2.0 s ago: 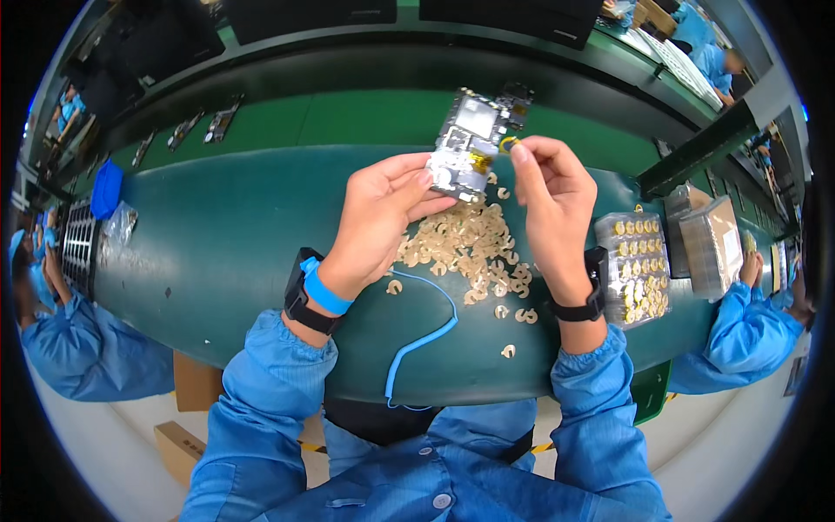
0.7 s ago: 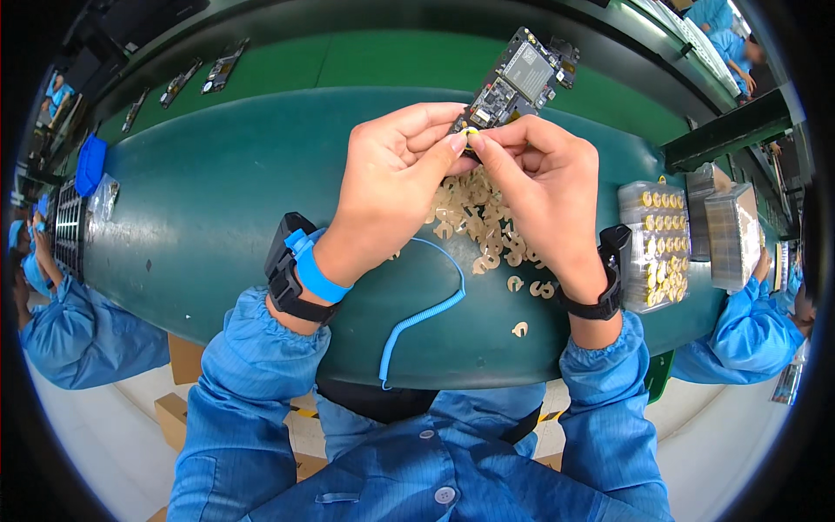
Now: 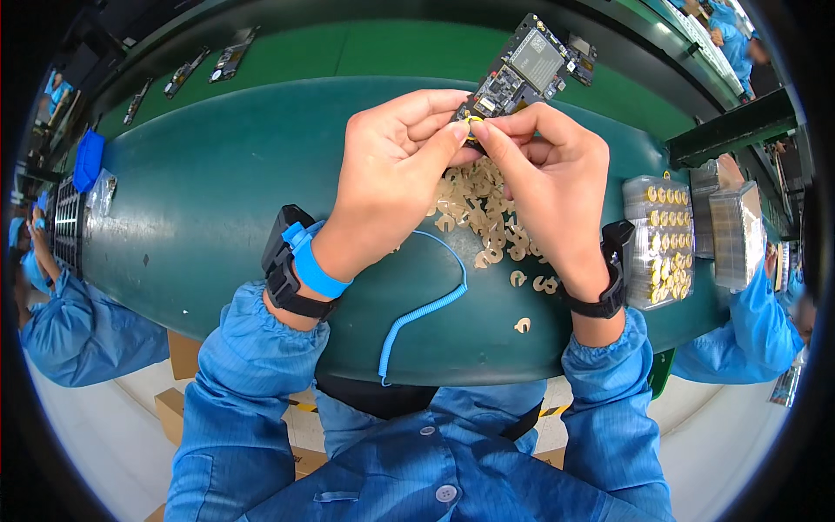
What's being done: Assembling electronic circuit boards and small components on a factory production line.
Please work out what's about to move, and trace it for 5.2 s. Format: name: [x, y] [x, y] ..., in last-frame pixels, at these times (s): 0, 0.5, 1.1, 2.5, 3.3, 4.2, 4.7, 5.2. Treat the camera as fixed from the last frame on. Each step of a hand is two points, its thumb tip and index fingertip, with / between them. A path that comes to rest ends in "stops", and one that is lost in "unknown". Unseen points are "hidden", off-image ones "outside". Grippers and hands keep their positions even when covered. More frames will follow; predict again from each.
black circuit board with silver shield: [517, 78] [514, 75] [497, 69] [628, 88] stops
small yellow adhesive ring: [474, 127] [472, 123] [457, 114] [622, 98] stops
small yellow adhesive ring: hidden hidden hidden hidden hidden [656, 290] [551, 145] [468, 119]
left hand: [466, 124]/[478, 96] [468, 121]/[479, 93] [452, 111]/[458, 85] [449, 114]/[459, 105] [435, 93]/[451, 102] [451, 95]/[468, 105] [508, 144]/[516, 129] [460, 124]/[463, 112]
right hand: [484, 133]/[491, 137] [486, 131]/[495, 132] [488, 126]/[484, 110] [598, 82]/[604, 62] [509, 376]/[529, 374] [659, 299]/[665, 287] [563, 154]/[544, 140] [486, 125]/[483, 108]

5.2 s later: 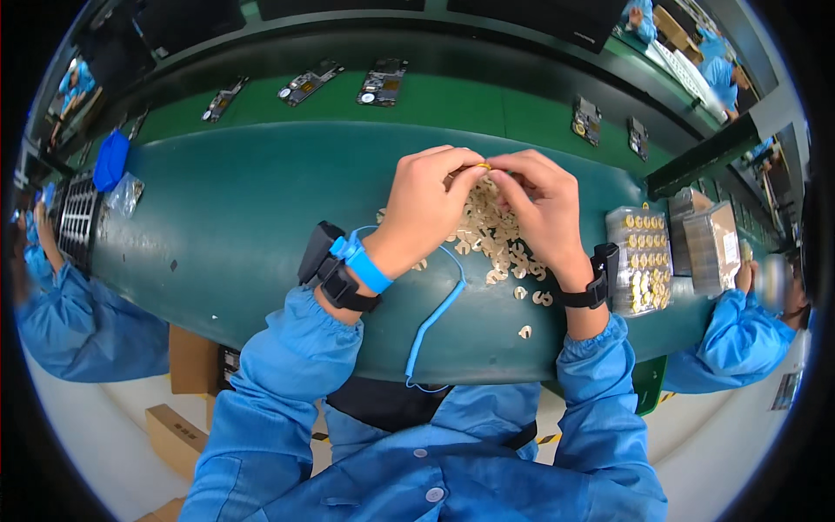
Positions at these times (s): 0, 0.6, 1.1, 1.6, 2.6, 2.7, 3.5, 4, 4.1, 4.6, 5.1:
black circuit board with silver shield: [382, 82] [382, 82] [382, 82] [382, 82] [382, 82] [382, 82] [428, 89] [465, 122] [471, 129] [499, 127] [530, 133]
small yellow adhesive ring: [484, 166] [477, 172] [484, 172] [476, 154] [476, 176] [476, 175] [492, 140] [576, 113] [576, 111] [541, 147] [510, 166]
left hand: [477, 170]/[480, 160] [469, 171]/[479, 157] [481, 179]/[492, 163] [465, 157]/[473, 148] [469, 177]/[471, 175] [468, 179]/[469, 177] [438, 105]/[417, 89] [455, 131]/[456, 116] [467, 153]/[467, 130] [481, 160]/[485, 136] [490, 161]/[502, 136]
right hand: [498, 171]/[496, 157] [490, 187]/[490, 179] [489, 187]/[488, 186] [488, 187]/[494, 202] [486, 182]/[485, 176] [485, 182]/[483, 178] [490, 162]/[498, 143] [519, 150]/[580, 123] [519, 150]/[579, 119] [549, 156]/[550, 147] [518, 167]/[518, 162]

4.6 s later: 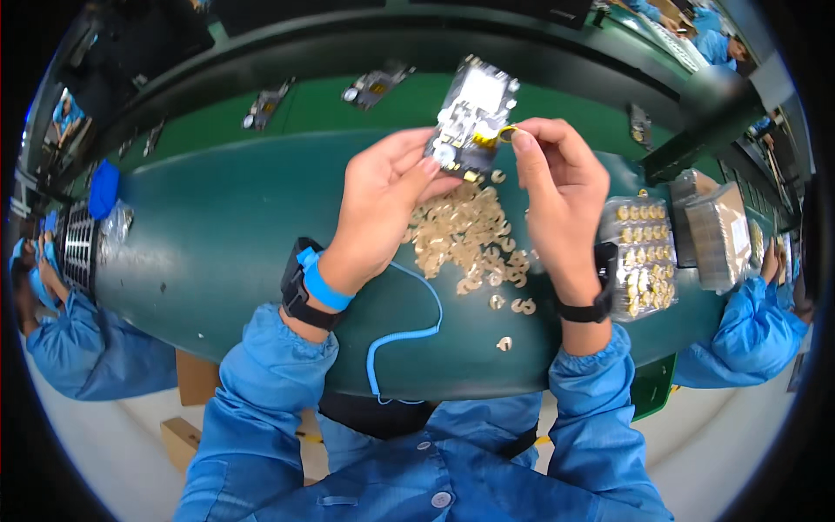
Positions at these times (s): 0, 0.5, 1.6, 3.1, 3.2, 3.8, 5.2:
black circuit board with silver shield: [472, 117] [459, 159] [453, 184] [416, 195] [415, 196] [450, 162] [550, 98]
small yellow adhesive ring: [508, 134] [473, 159] [467, 161] [452, 143] [452, 146] [443, 156] hidden
left hand: [442, 155]/[449, 129] [447, 155]/[463, 127] [454, 160]/[466, 129] [447, 150]/[452, 121] [447, 151]/[453, 121] [440, 152]/[450, 127] [440, 153]/[444, 146]
right hand: [518, 143]/[519, 133] [481, 160]/[483, 153] [480, 166]/[482, 159] [477, 167]/[463, 145] [477, 167]/[462, 146] [467, 176]/[456, 153] [581, 105]/[578, 106]

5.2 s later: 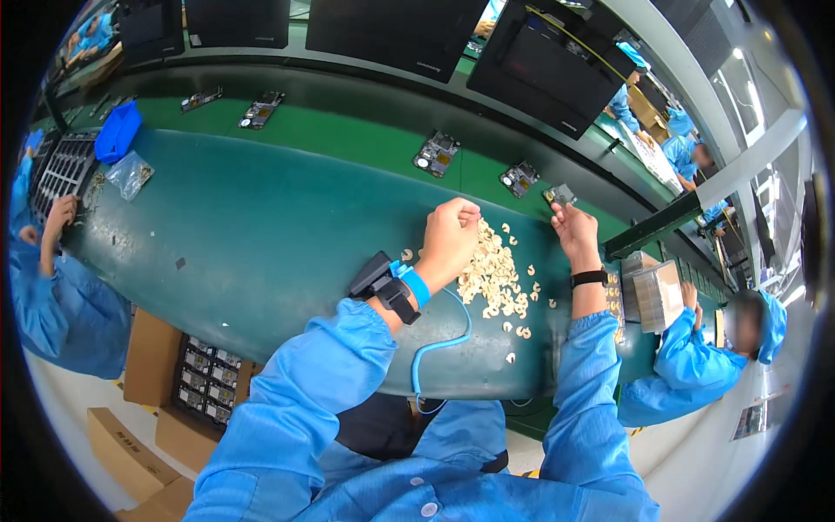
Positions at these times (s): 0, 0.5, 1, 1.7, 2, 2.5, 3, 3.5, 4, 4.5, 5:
black circuit board with silver shield: [561, 197] [588, 211] stops
black circuit board with silver shield: [521, 177] [525, 172] [501, 193] [533, 203] [523, 207] [527, 210] [547, 217] [532, 202] [524, 220] [532, 224] [531, 221]
small yellow adhesive ring: hidden hidden hidden hidden hidden [595, 326] [572, 263] [503, 227] [498, 235] [498, 225] [506, 232]
left hand: [474, 218]/[477, 213] [477, 217]/[484, 213] [504, 220]/[500, 215] [484, 205]/[490, 197] [477, 201]/[481, 194] [479, 201]/[485, 191] [498, 227]/[501, 226] [496, 230]/[496, 227] [496, 233]/[496, 228] stops
right hand: [567, 201]/[563, 201] [515, 176]/[539, 168] [513, 210]/[528, 187] [593, 296]/[597, 289] [603, 307]/[604, 302] [598, 328]/[600, 319] [579, 264]/[572, 255] [512, 232]/[507, 230] [506, 245]/[505, 243] [512, 245]/[513, 245] [518, 242]/[520, 236]

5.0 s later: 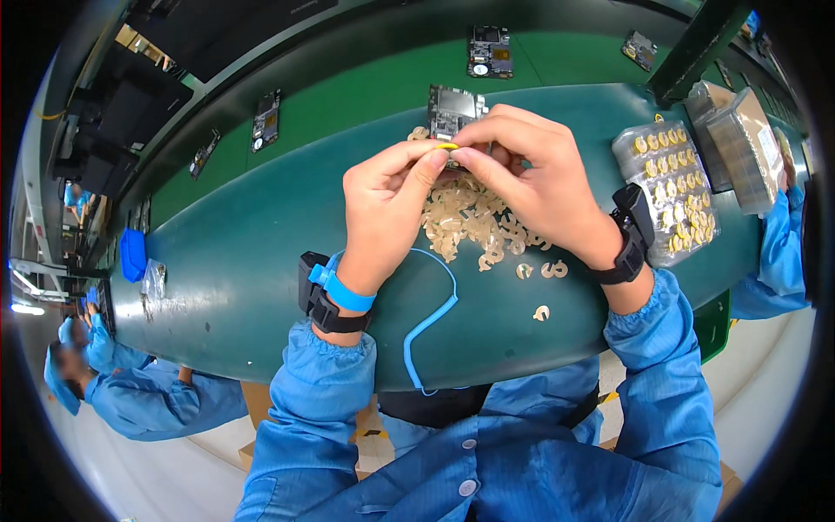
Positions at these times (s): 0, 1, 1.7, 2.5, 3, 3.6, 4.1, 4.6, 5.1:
black circuit board with silver shield: [455, 120] [457, 117] [477, 115] [481, 114] [480, 119] [476, 116] [467, 114] [457, 97] [454, 101]
small yellow adhesive ring: [447, 146] [448, 151] [447, 162] [448, 164] [445, 166] [442, 164] [434, 155] [422, 143] [421, 150]
left hand: [440, 152]/[451, 143] [441, 159]/[449, 149] [431, 151]/[443, 127] unknown
right hand: [468, 154]/[470, 143] [462, 156]/[466, 148] [462, 159]/[470, 158] [461, 158]/[473, 161] [460, 165]/[473, 163] [459, 166]/[469, 160] [467, 149]/[472, 145] [469, 128]/[487, 156] [467, 131]/[485, 160]

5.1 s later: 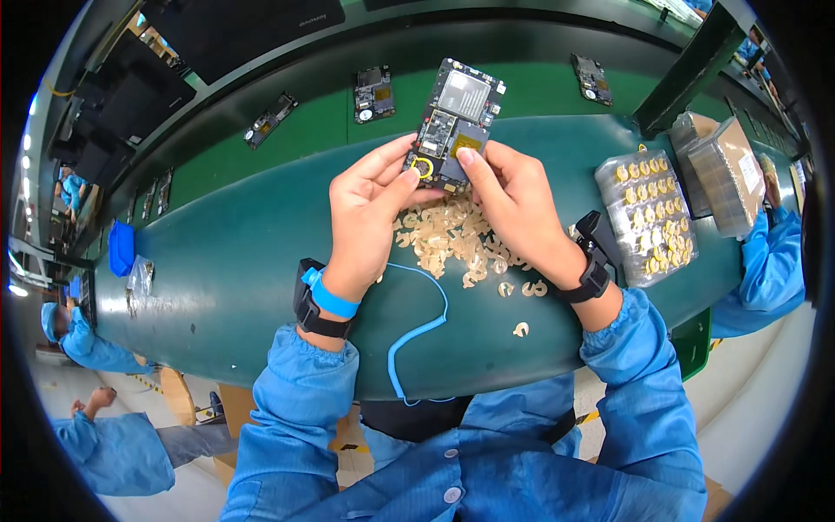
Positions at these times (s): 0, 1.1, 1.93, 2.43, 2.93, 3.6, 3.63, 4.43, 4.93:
small yellow adhesive ring: [421, 168] [426, 172] [432, 177] [435, 173] [437, 175] [435, 173] [437, 174] [436, 178] [438, 181]
left hand: [415, 169]/[420, 133] [414, 166]/[422, 143] [424, 169]/[427, 150] [430, 172]/[430, 147] [431, 173]/[431, 150] [430, 174]/[433, 148] [430, 174]/[432, 148] [431, 175]/[433, 152] [431, 172]/[430, 158]

